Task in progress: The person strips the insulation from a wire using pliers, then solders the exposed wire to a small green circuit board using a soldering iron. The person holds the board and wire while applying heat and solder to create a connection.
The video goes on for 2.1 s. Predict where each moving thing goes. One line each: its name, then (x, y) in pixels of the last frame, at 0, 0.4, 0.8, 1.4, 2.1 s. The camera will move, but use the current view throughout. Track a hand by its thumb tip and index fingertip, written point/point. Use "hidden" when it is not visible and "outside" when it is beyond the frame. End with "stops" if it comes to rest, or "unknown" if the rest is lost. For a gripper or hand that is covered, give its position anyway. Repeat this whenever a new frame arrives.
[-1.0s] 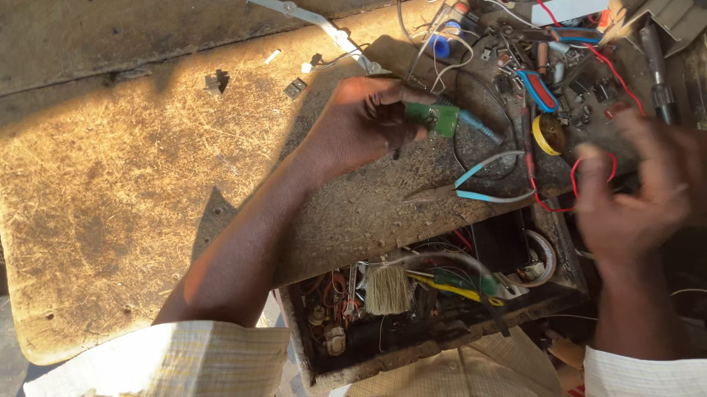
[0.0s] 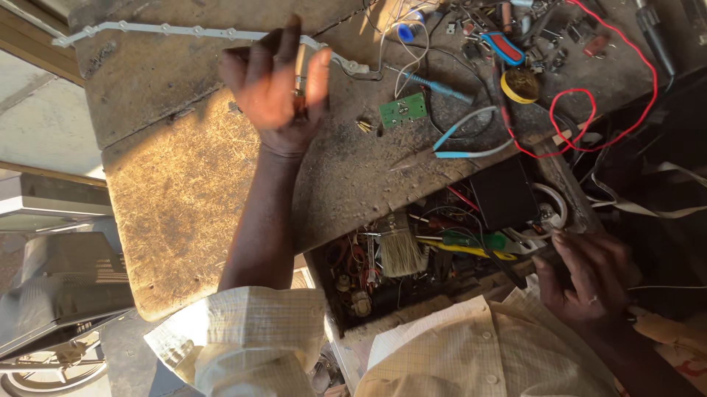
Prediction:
small green circuit board: (402, 110) (402, 110) (402, 110) (402, 110) (410, 97)
left hand: (326, 46)/(293, 15) (243, 190)/(155, 192) outside (420, 118)/(415, 92) (404, 89)/(403, 64)
right hand: (546, 252)/(559, 236) (692, 291)/outside (622, 287)/(647, 269) (596, 265)/(614, 247) (560, 180)/(574, 159)

